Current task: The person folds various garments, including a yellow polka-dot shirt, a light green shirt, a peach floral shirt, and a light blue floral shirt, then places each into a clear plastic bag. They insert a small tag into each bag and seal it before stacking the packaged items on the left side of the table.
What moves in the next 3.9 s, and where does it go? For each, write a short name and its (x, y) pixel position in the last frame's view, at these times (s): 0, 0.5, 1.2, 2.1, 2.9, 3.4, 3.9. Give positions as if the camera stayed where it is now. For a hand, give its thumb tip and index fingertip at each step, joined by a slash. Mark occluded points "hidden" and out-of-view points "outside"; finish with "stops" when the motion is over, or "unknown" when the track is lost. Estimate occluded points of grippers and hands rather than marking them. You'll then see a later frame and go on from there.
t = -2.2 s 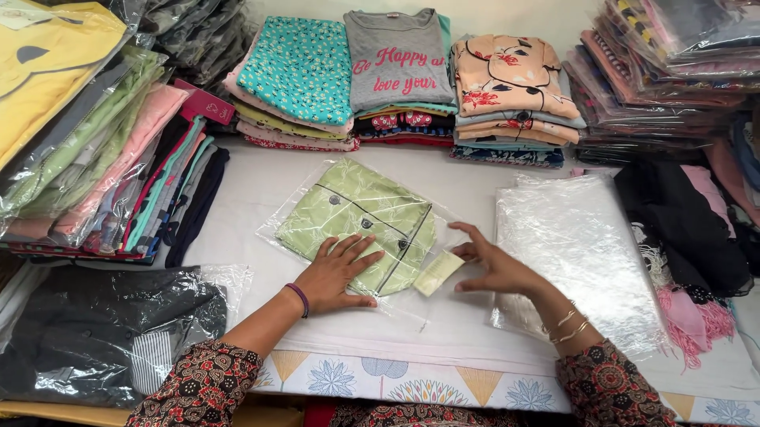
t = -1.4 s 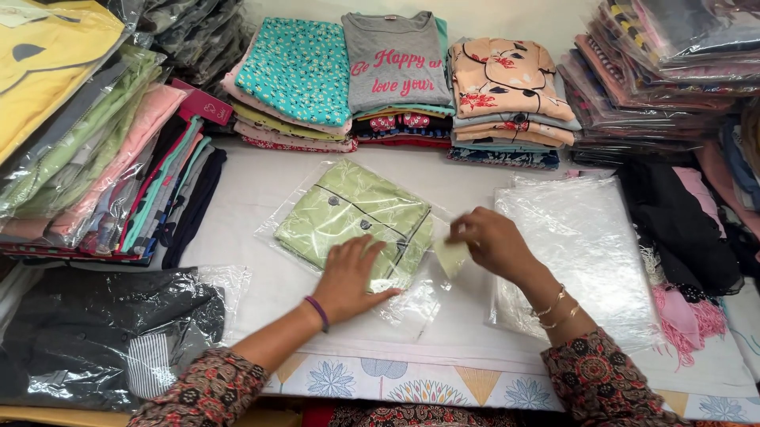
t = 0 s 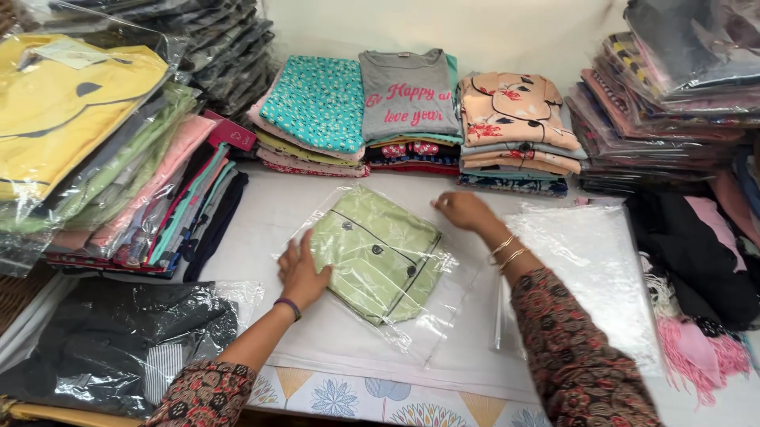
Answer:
light green shirt in clear bag: (373, 255) (417, 247) (411, 239) (419, 238) (416, 234) (416, 232) (421, 249)
left hand: (332, 268)/(308, 229) (414, 213)/(419, 192) (413, 315)/(429, 273) (368, 340)/(378, 287) (366, 272)/(365, 254) (374, 281)/(366, 265) (377, 263)/(381, 258)
right hand: (434, 203)/(442, 205) (469, 240)/(478, 237) (463, 312)/(451, 252) (484, 270)/(474, 271) (481, 275)/(487, 271) (478, 274)/(474, 269) (495, 269)/(489, 267)

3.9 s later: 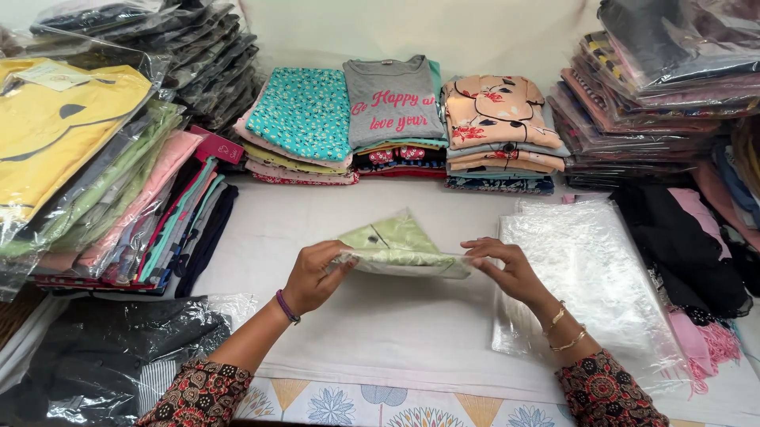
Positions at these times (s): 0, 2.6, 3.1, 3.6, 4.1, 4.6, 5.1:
light green shirt in clear bag: (399, 248) (34, 123) (41, 113) (42, 111) (45, 107) (49, 101) (49, 101)
clear plastic bag: hidden hidden hidden hidden hidden (549, 269) (678, 198)
left hand: (355, 263)/(359, 259) outside (41, 112)/outside unknown
right hand: (473, 263)/(467, 261) (438, 210)/(438, 201) (441, 213)/(439, 206) (441, 216)/(438, 208) (443, 211)/(445, 201) (575, 218)/(577, 222) (738, 238)/(700, 204)

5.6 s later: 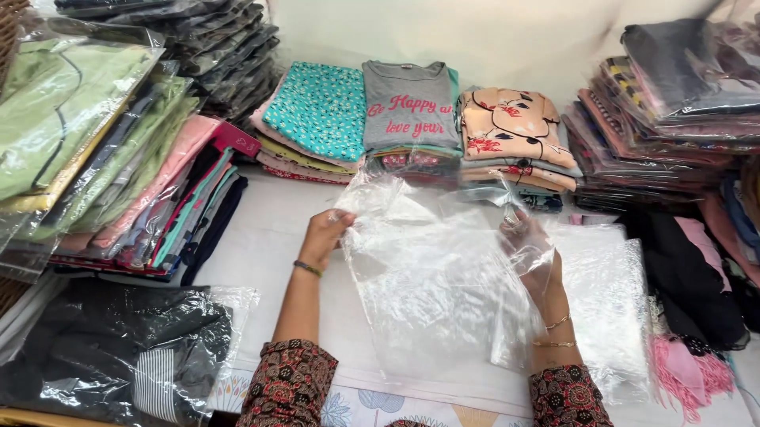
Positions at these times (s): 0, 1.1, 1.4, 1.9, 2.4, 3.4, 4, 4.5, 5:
peach floral shirt: (513, 125) (513, 125) (513, 125) (513, 125) (513, 125) (513, 125) (513, 125) (523, 119) (520, 152)
clear plastic bag: (439, 273) (386, 284) (383, 262) (382, 285) (383, 250) (393, 238) stops
clear plastic bag: hidden (570, 303) (540, 310) (552, 304) (536, 309) (553, 283) stops
left hand: (353, 218)/(353, 219) (381, 264)/(381, 221) (408, 253)/(378, 221) (390, 268)/(377, 228) (396, 316)/(396, 297) (354, 288)/(352, 253) (456, 216)/(453, 195) (482, 150)/(486, 132) (489, 177)/(493, 151)
right hand: (538, 219)/(518, 213) (618, 287)/(608, 272) (554, 318)/(553, 273) (501, 318)/(487, 281) (455, 299)/(460, 254) (590, 301)/(562, 298) (554, 163)/(552, 147) (548, 147)/(557, 121) (553, 164)/(549, 152)

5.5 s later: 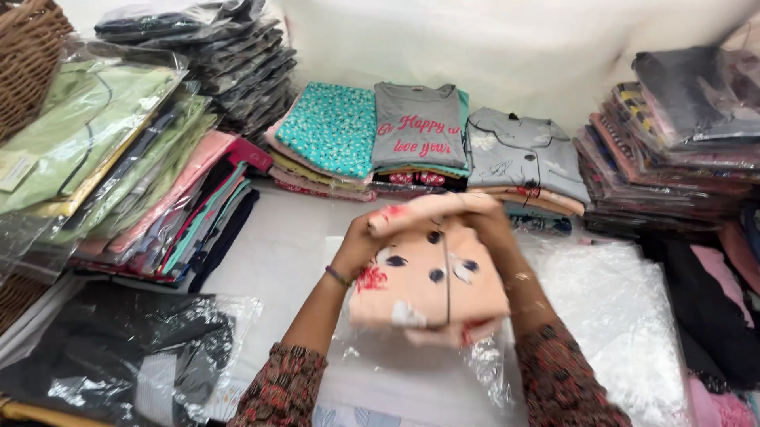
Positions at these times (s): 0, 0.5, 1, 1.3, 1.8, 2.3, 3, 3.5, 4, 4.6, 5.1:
peach floral shirt: (430, 267) (406, 276) (432, 251) (453, 241) (465, 235) (496, 220) (486, 219) (420, 316) (456, 317) (472, 302) (446, 331)
clear plastic bag: (398, 332) (398, 332) (363, 281) (360, 276) (327, 259) (344, 275) (318, 280) (299, 269) (287, 275) (297, 279) (307, 282)
left hand: (398, 235)/(400, 219) (407, 289)/(399, 263) (379, 334)/(376, 314) (356, 299)/(358, 300) (333, 295)/(332, 279) (357, 306)/(357, 302) (393, 313)/(381, 303) (364, 284)/(363, 274) (381, 320)/(369, 283) (383, 312)/(361, 312) (371, 281)/(371, 279)
right hand: (460, 210)/(466, 199) (410, 266)/(415, 260) (440, 244)/(436, 244) (463, 233)/(453, 229) (479, 229)/(469, 223) (509, 221)/(503, 212) (500, 237)/(496, 228) (436, 318)/(421, 312) (464, 308)/(448, 304) (492, 305)/(468, 287) (453, 324)/(438, 316)

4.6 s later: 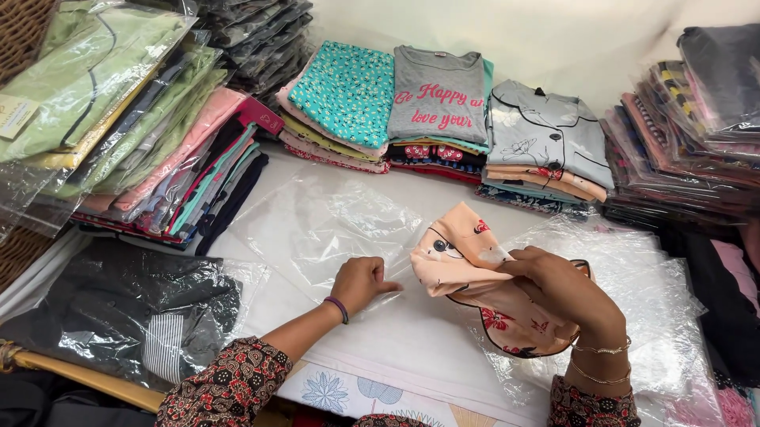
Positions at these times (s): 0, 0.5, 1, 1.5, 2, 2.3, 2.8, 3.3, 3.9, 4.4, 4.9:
peach floral shirt: (493, 282) (463, 310) (417, 287) (421, 236) (388, 254) (402, 248) (386, 244) (388, 242) (389, 242) (398, 245) (403, 250)
clear plastic bag: (330, 243) (341, 246) (365, 240) (385, 212) (383, 252) (394, 248) (388, 253) (392, 258) (393, 260) (399, 259) (403, 252)
left hand: (396, 286)/(373, 286) (386, 255)/(386, 253) (425, 278)/(433, 262) (459, 307)/(469, 288) (451, 313)/(455, 296) (444, 327)/(457, 310) (449, 336)/(456, 303) (364, 343)/(392, 279) (349, 347)/(366, 320) (376, 353)/(374, 344) (365, 316)/(365, 315)
right hand: (512, 286)/(488, 267) (470, 303)/(454, 294) (436, 280)/(431, 268) (425, 265)/(423, 246) (412, 260)/(408, 233) (394, 288)/(391, 254) (375, 274)/(372, 234) (453, 321)/(455, 296) (485, 295)/(474, 287) (493, 276)/(485, 277) (487, 268)/(489, 267)

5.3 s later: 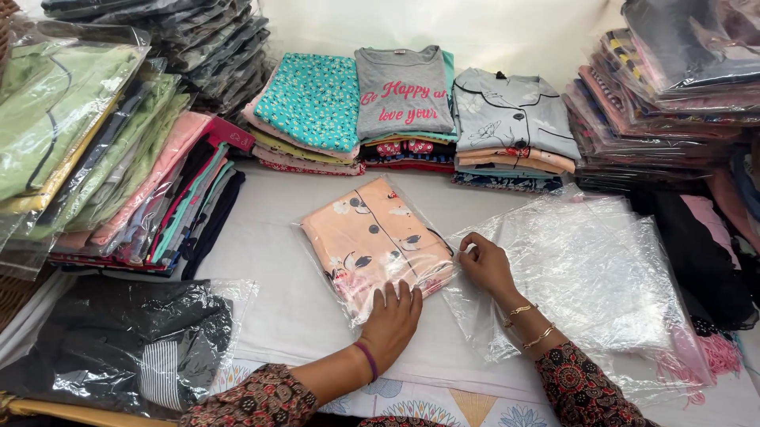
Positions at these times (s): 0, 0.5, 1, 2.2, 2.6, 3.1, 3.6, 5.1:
peach floral shirt: (375, 246) (371, 240) (275, 105) (44, 100) (76, 89) stops
clear plastic bag: (376, 249) (372, 242) (273, 108) (47, 103) (82, 90) stops
clear plastic bag: (537, 275) (537, 275) (537, 275) (537, 275) (537, 275) (524, 277) (282, 117) (359, 259)
left hand: (405, 319)/(418, 288) (408, 277)/(412, 256) (179, 81)/(186, 107) (11, 135)/outside (357, 200)/(352, 172) (471, 244)/(463, 236) (340, 198)/(345, 190) (481, 159)/(469, 133)
right hand: (462, 255)/(465, 252) (467, 243)/(468, 237) (479, 244)/(477, 238) (449, 270)/(452, 250) (505, 281)/(509, 232) (509, 262)/(500, 248) (507, 258)/(507, 240) (539, 150)/(543, 140)

